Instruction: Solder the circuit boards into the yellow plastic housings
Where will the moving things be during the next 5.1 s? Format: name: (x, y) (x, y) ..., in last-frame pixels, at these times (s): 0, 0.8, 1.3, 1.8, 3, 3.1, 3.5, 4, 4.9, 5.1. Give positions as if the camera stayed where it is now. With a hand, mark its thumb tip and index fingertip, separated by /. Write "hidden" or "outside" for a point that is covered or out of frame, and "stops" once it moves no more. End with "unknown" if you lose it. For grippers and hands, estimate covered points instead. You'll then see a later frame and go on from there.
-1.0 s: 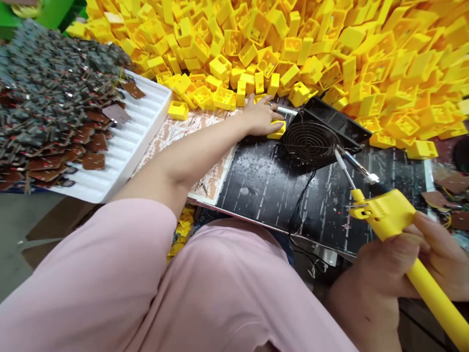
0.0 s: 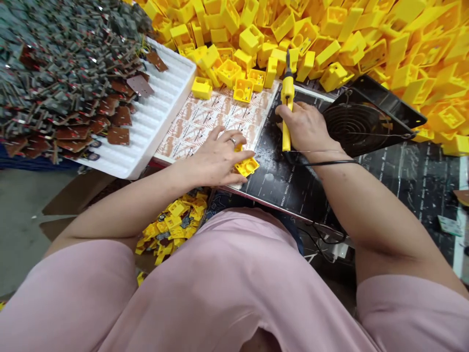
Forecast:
yellow soldering gun: (288, 96) (317, 150) (308, 151) (328, 168) (324, 167) stops
yellow plastic housing: (238, 147) (224, 152) (242, 160) (248, 164) stops
yellow plastic housing: (247, 166) (248, 160) (257, 160) (269, 170) stops
yellow plastic housing: (281, 124) (293, 171) (286, 174) (290, 180) stops
bunch of green circuit boards: hidden hidden hidden hidden outside outside (192, 65) (194, 104) stops
brown circuit board with wires: hidden hidden hidden hidden hidden hidden hidden hidden (109, 56) (93, 28)
left hand: (245, 179)/(250, 155) (228, 161)/(228, 144) (255, 171)/(260, 148) (199, 94)/(211, 93) outside/(103, 3) outside (187, 45)/(196, 50) (161, 106)/(160, 68) (115, 53)/(135, 69) (103, 24)/(109, 20)
right hand: (279, 118)/(275, 116) (291, 178)/(291, 163) (283, 185)/(287, 164) (292, 188)/(307, 165) (296, 184)/(299, 167) (296, 183)/(297, 166) (294, 179)/(296, 172) (295, 179)/(297, 169) (294, 180)/(295, 171) (294, 180)/(294, 172)

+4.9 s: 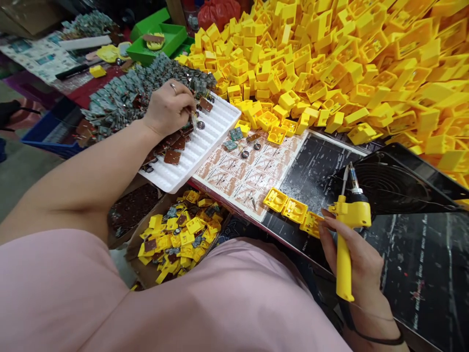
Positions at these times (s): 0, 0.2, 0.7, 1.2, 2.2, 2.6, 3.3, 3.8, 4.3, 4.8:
yellow soldering gun: (350, 217) (351, 218) (351, 216) (352, 217) (357, 218) (330, 196) (330, 185) (325, 191) (318, 198) (298, 188)
brown circuit board with wires: (192, 110) (192, 97) (260, 138) stops
left hand: (191, 104)/(199, 112) (192, 89)/(195, 86) (216, 147)/(219, 112) unknown
right hand: (319, 225)/(322, 217) (319, 225)/(321, 217) (320, 224)/(322, 215) (321, 225)/(322, 216) (321, 225)/(328, 216) (297, 212)/(301, 206) (288, 210)/(306, 199) (280, 206)/(306, 199) (273, 213)/(291, 207) (275, 209)/(279, 198)

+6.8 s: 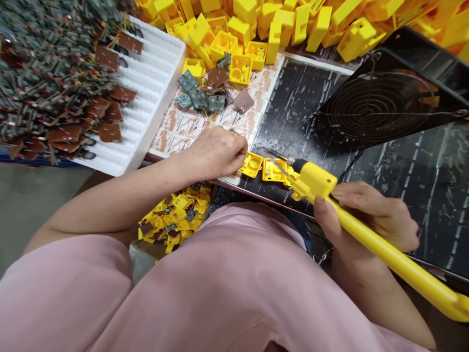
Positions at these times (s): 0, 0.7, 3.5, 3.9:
yellow soldering gun: (296, 189) (312, 192) (304, 155) (346, 171)
green circuit board with wires: hidden hidden (230, 10) (235, 177)
left hand: (238, 152)/(236, 155) (241, 152)/(240, 156) (230, 46)/(246, 63) (240, 149)/(257, 153)

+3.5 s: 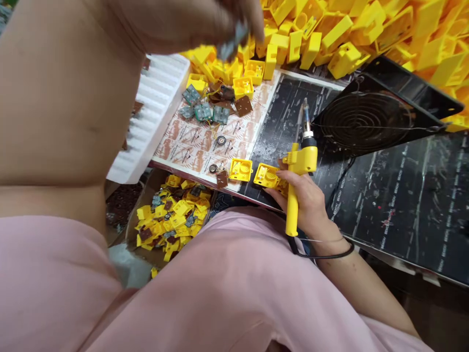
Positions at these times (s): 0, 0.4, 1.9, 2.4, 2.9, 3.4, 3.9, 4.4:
yellow soldering gun: (300, 163) (338, 178) (311, 212) (326, 211) (323, 208) (320, 205) (305, 203) (318, 205)
green circuit board with wires: (233, 41) (221, 174) stops
left hand: (232, 68)/(246, 81) (241, 158)/(256, 161) (250, 174)/(248, 178) (250, 175)/(247, 178) (234, 156)/(233, 146) (253, 163)/(252, 169) stops
right hand: (268, 188)/(273, 174) (295, 193)/(302, 194) (308, 224)/(322, 231) (328, 234)/(325, 233) unknown

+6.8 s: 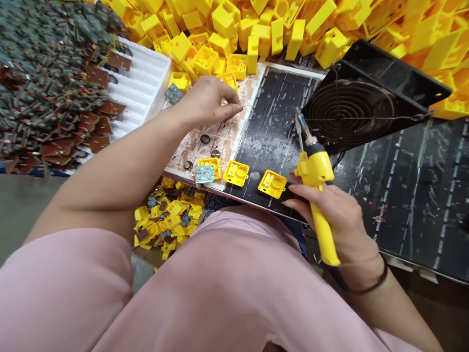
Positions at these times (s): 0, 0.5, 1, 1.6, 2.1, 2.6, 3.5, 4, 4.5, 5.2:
yellow soldering gun: (314, 172) (315, 174) (327, 214) (291, 217) (294, 217) (315, 208) (316, 200) (317, 201) (323, 204) (293, 204)
left hand: (239, 105)/(235, 113) (243, 165)/(243, 169) (244, 172)/(241, 177) (246, 173)/(242, 176) (245, 174)/(240, 177) (246, 175)/(241, 177) (217, 174)/(223, 173) (233, 165)/(236, 168) (247, 162)/(246, 166) (249, 164)/(245, 166)
right hand: (285, 201)/(287, 189) (284, 210)/(297, 177) (326, 223)/(349, 205) (294, 233)/(301, 242) (294, 231)/(302, 242) (304, 225)/(310, 216) (314, 208)/(337, 199) (315, 208)/(341, 200) (316, 214)/(351, 201) (292, 220)/(300, 226)

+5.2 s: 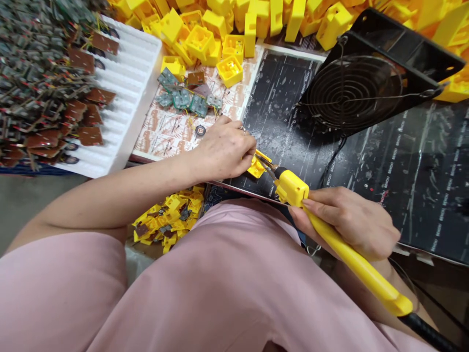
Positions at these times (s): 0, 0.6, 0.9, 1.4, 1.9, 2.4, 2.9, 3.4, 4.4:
yellow soldering gun: (295, 191) (311, 176) (321, 166) (250, 132) (284, 141) (324, 160) (336, 167) (334, 158) (305, 157)
yellow plastic housing: hidden hidden (204, 160) (204, 160) (204, 160) (195, 183) hidden hidden hidden
yellow plastic housing: hidden hidden (222, 162) (222, 162) (222, 162) (200, 182) hidden hidden hidden
green circuit board with wires: hidden hidden (199, 171) (199, 171) (199, 171) (184, 188) hidden hidden hidden
yellow plastic housing: hidden hidden hidden hidden hidden hidden hidden (263, 148) (264, 174)
left hand: (249, 153)/(244, 156) (249, 154)/(245, 156) (199, 104)/(215, 101) (217, 120)/(229, 109) (211, 104)/(221, 92) (199, 188)/(211, 177) (234, 66)/(227, 42) (267, 149)/(268, 135) (215, 161)/(238, 152)

